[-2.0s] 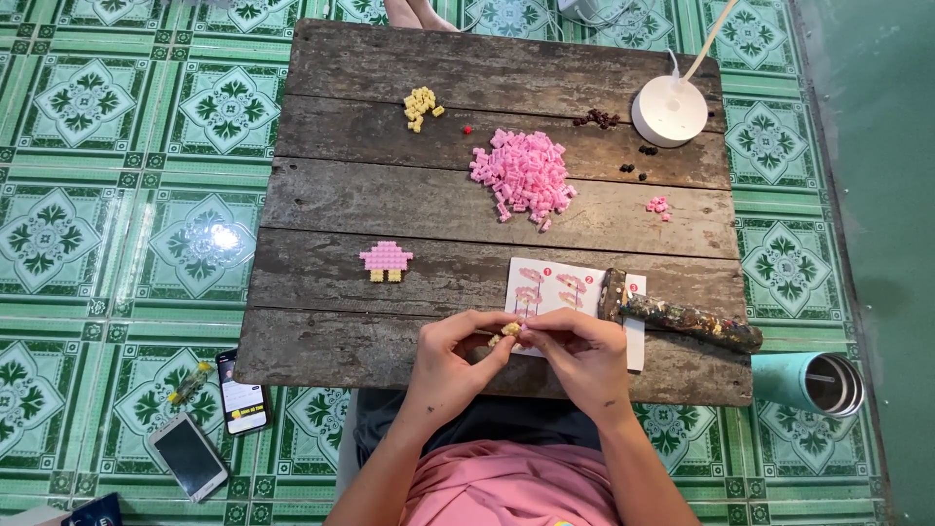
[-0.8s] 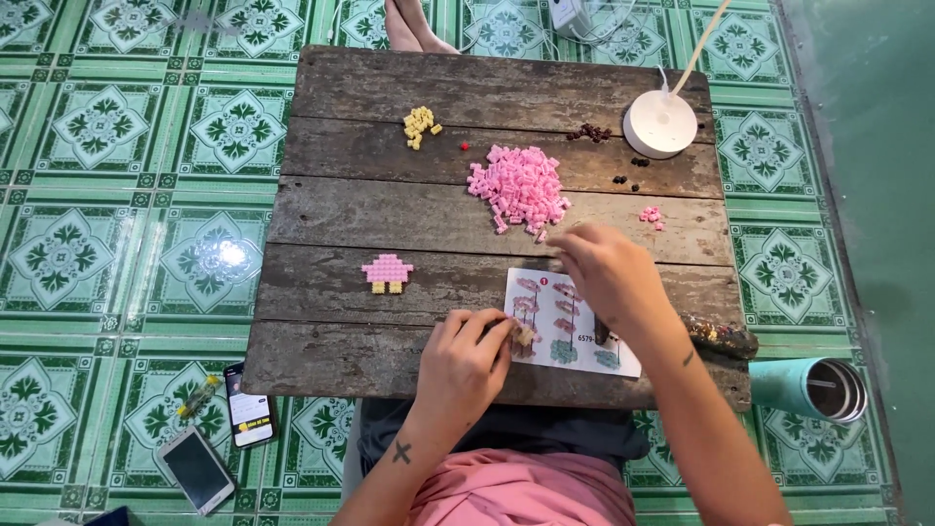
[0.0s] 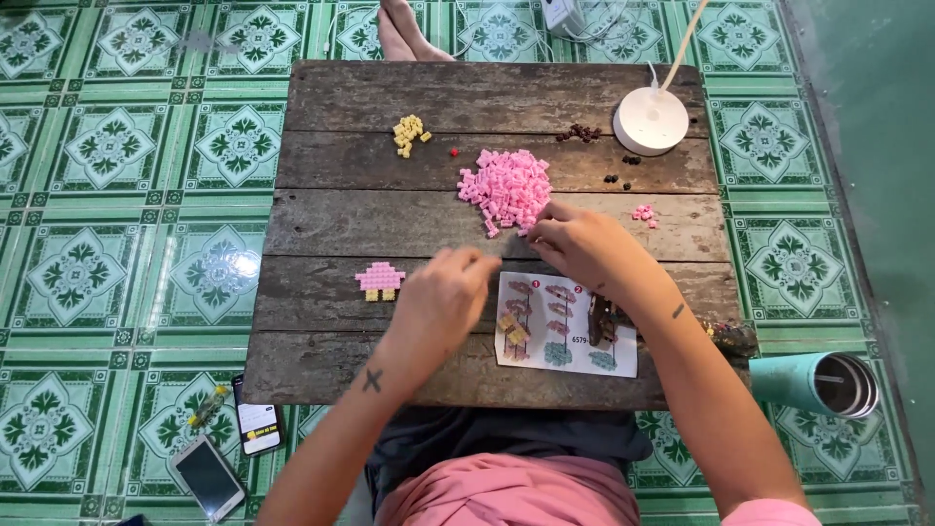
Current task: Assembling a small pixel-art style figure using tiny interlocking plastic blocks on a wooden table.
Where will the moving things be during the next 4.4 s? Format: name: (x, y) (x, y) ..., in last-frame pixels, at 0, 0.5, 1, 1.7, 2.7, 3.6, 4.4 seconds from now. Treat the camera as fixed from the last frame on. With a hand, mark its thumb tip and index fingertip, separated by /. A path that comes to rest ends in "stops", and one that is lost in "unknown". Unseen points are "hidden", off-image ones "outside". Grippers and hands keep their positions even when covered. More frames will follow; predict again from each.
small pink joined block piece: hidden hidden (521, 234) (511, 241) (511, 240) (487, 265) (487, 265)
left hand: (481, 281)/(496, 267) (485, 247)/(483, 244) (484, 246)/(484, 244) (511, 249)/(505, 232) (516, 252)/(510, 234) (486, 238)/(492, 231) (501, 224)/(505, 217)
right hand: (539, 249)/(534, 240) (539, 225)/(533, 217) (530, 235)/(521, 220) (521, 244)/(514, 228) (516, 247)/(511, 233) (531, 239)/(525, 232) (528, 228)/(518, 214)

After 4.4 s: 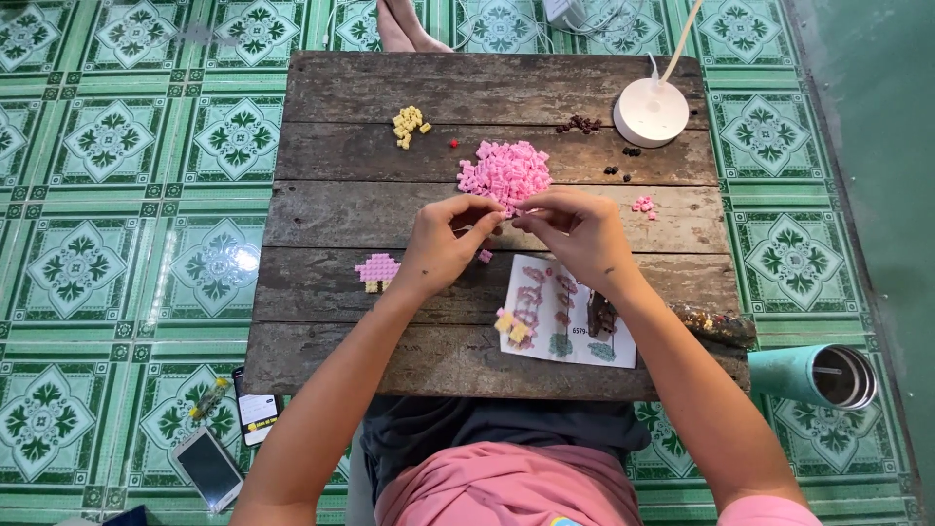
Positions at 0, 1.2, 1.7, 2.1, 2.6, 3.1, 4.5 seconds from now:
yellow and pink block assembly: (511, 327) (511, 327) (511, 327) (511, 327) (503, 354) (520, 349) (522, 349)
small pink joined block piece: (508, 212) (510, 219) (511, 220) (512, 221) (525, 283) (538, 345) (537, 344)
left hand: (500, 216)/(504, 209) (506, 216)/(508, 209) (506, 218)/(508, 210) (508, 222)/(512, 214) (492, 361)/(499, 338) (501, 351)/(508, 338) (501, 351)/(506, 347)
right hand: (527, 220)/(517, 206) (515, 222)/(512, 206) (517, 222)/(514, 208) (515, 223)/(516, 210) (560, 238)/(553, 232) (545, 351)/(539, 343) (550, 348)/(538, 348)

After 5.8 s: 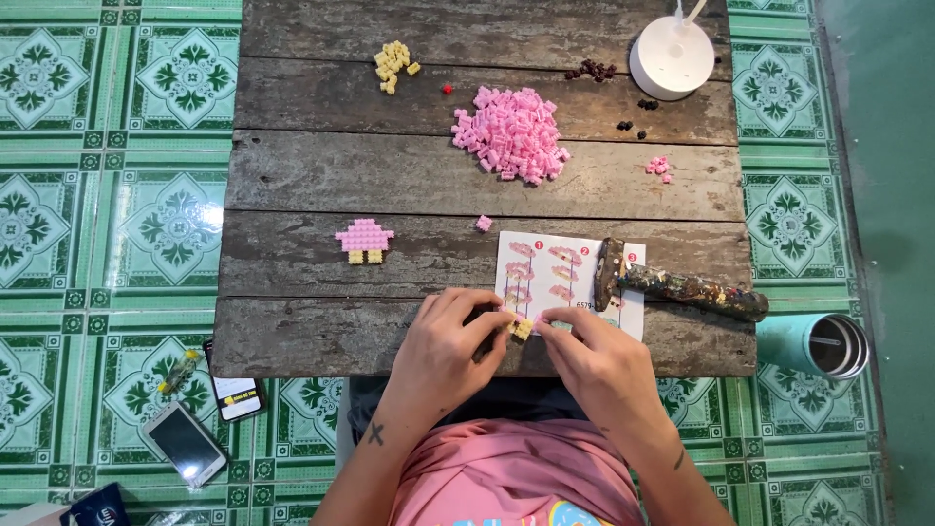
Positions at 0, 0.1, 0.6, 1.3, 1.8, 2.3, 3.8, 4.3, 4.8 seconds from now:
small pink joined block piece: (484, 222) (484, 222) (484, 222) (541, 280) (531, 296) (521, 298) (515, 301) (520, 301) hidden
right hand: (546, 335)/(540, 326) (549, 340)/(539, 324) (506, 233)/(491, 231) (553, 282)/(541, 274) (542, 295)/(542, 293) (532, 302)/(528, 302) (527, 307)/(524, 308) (529, 287)/(525, 289) (515, 185)/(518, 176)

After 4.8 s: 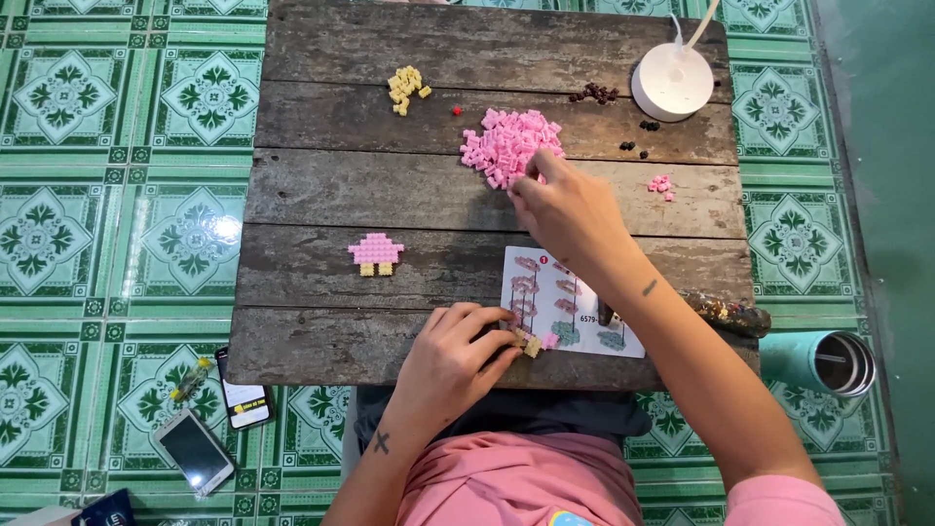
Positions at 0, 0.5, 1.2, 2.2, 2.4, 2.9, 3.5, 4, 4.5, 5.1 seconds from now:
tiny pink block: (514, 190) (553, 270) (538, 296) (519, 313) (518, 313) (518, 314) (517, 314) hidden hidden hidden
tiny pink block: hidden hidden hidden hidden hidden hidden hidden hidden (540, 193) (543, 217)
right hand: (519, 201)/(522, 193) (557, 290)/(551, 275) (549, 302)/(546, 303) (527, 315)/(524, 315) (528, 314)/(523, 314) (526, 318)/(523, 313) (529, 319)/(526, 318) (534, 303)/(536, 301) (545, 199)/(549, 194) (546, 226)/(544, 218)

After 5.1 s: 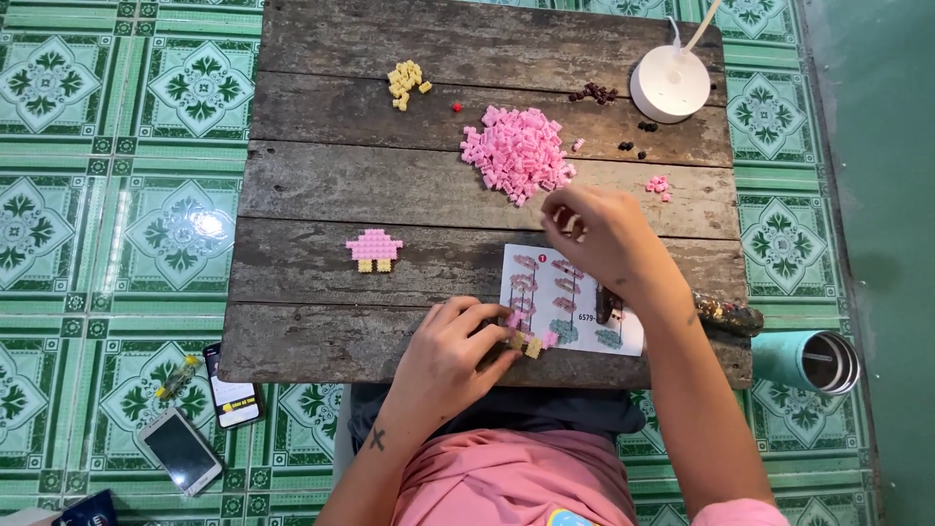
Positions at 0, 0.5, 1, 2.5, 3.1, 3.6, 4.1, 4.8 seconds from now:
tiny pink block: (544, 216) (559, 304) (540, 315) (520, 320) (517, 322) hidden hidden hidden
tiny pink block: hidden hidden hidden hidden hidden (521, 201) (522, 252) (529, 318)
right hand: (546, 224)/(544, 217) (563, 310)/(555, 304) (551, 318)/(547, 318) (530, 322)/(526, 320) (531, 326)/(530, 331) (524, 217)/(528, 201) (526, 257)/(525, 250) (534, 324)/(537, 327)

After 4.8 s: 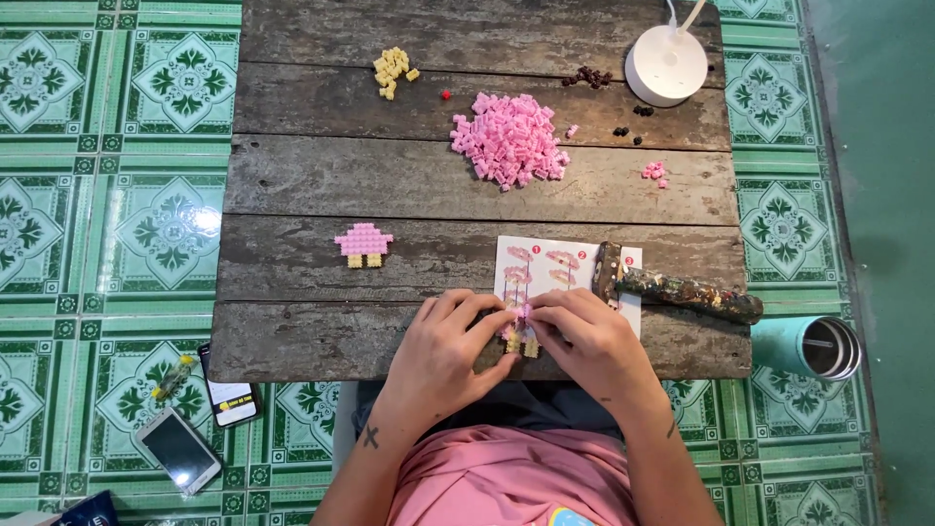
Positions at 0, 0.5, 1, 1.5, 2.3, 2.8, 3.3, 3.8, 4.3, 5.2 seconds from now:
tiny pink block: hidden hidden hidden hidden hidden hidden hidden (524, 181) (519, 229) (519, 229)
right hand: (530, 316)/(533, 320) (534, 315)/(534, 320) (532, 313)/(535, 322) (527, 315)/(533, 322) (530, 313)/(527, 315) (533, 313)/(529, 317) (531, 313)/(529, 318) (532, 194)/(538, 179) (547, 230)/(548, 219) (567, 290)/(556, 290)

